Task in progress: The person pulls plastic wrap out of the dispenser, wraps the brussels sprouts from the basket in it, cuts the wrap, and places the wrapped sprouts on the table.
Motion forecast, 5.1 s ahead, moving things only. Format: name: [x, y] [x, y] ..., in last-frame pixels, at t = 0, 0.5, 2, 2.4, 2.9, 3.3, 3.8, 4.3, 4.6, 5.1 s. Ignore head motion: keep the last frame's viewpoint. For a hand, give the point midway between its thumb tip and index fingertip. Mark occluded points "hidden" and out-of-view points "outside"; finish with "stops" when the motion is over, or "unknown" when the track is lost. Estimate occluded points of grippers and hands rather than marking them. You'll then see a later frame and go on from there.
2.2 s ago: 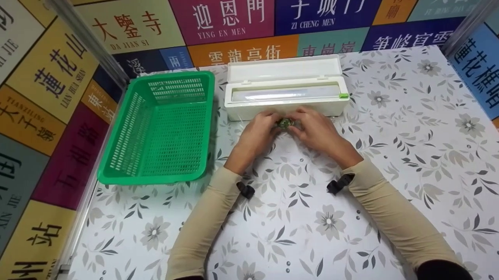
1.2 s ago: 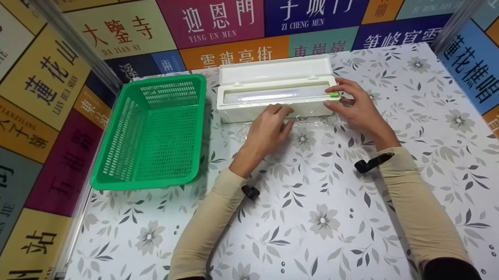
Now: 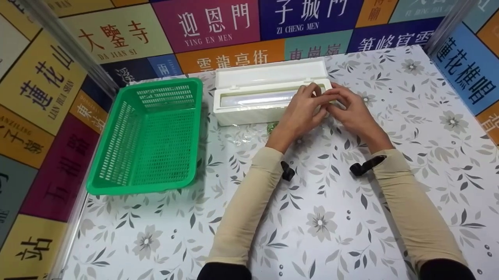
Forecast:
left hand: [336, 98] [334, 95] [328, 95] [327, 94] [320, 96] [314, 97] [308, 97] [288, 99] [285, 99] [281, 100]

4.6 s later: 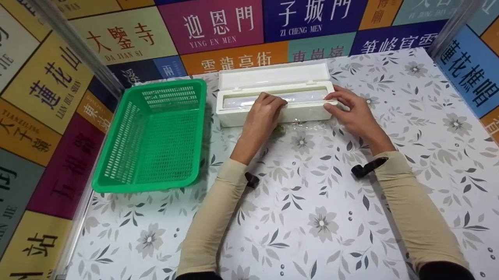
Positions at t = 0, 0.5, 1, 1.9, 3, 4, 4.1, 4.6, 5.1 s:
green slide cutter: hidden hidden hidden hidden hidden [245, 108] [240, 108] [233, 108] [228, 108]
left hand: [288, 101] [284, 101] [278, 101] [267, 102] [266, 101] [252, 104] [248, 104] [242, 105] [237, 105]

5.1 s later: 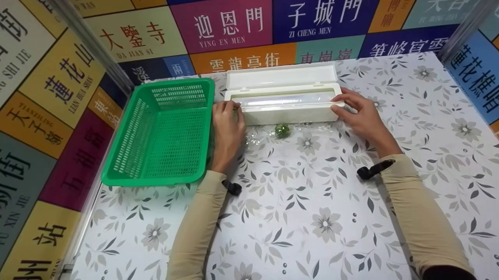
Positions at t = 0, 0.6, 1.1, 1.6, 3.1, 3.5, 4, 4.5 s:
left hand: [244, 104] [241, 104] [238, 105] [238, 105] [250, 112] [251, 117] [253, 123] [251, 128]
right hand: [338, 101] [337, 101] [338, 102] [338, 101] [337, 105] [338, 110] [340, 121] [339, 129]

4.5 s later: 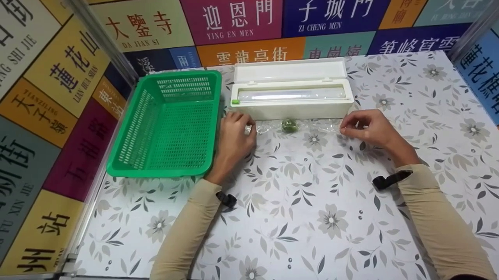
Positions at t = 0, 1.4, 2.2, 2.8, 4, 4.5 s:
brussels sprout: [289, 125] [290, 124] [290, 125] [288, 124] [291, 145] [292, 152]
clear plastic wrap sheet: [297, 126] [295, 123] [290, 124] [287, 124] [299, 157] [295, 153]
left hand: [258, 122] [258, 127] [270, 121] [290, 121] [292, 125] [292, 131]
right hand: [347, 126] [343, 121] [320, 120] [298, 122] [297, 141] [298, 149]

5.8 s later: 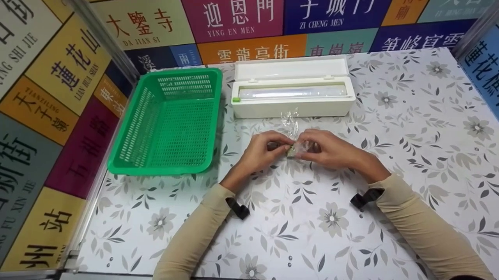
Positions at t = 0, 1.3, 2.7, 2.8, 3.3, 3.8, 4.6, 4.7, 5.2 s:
right hand: [302, 152] [301, 149] [302, 147] [303, 146] [302, 142] [301, 139] [300, 142] stops

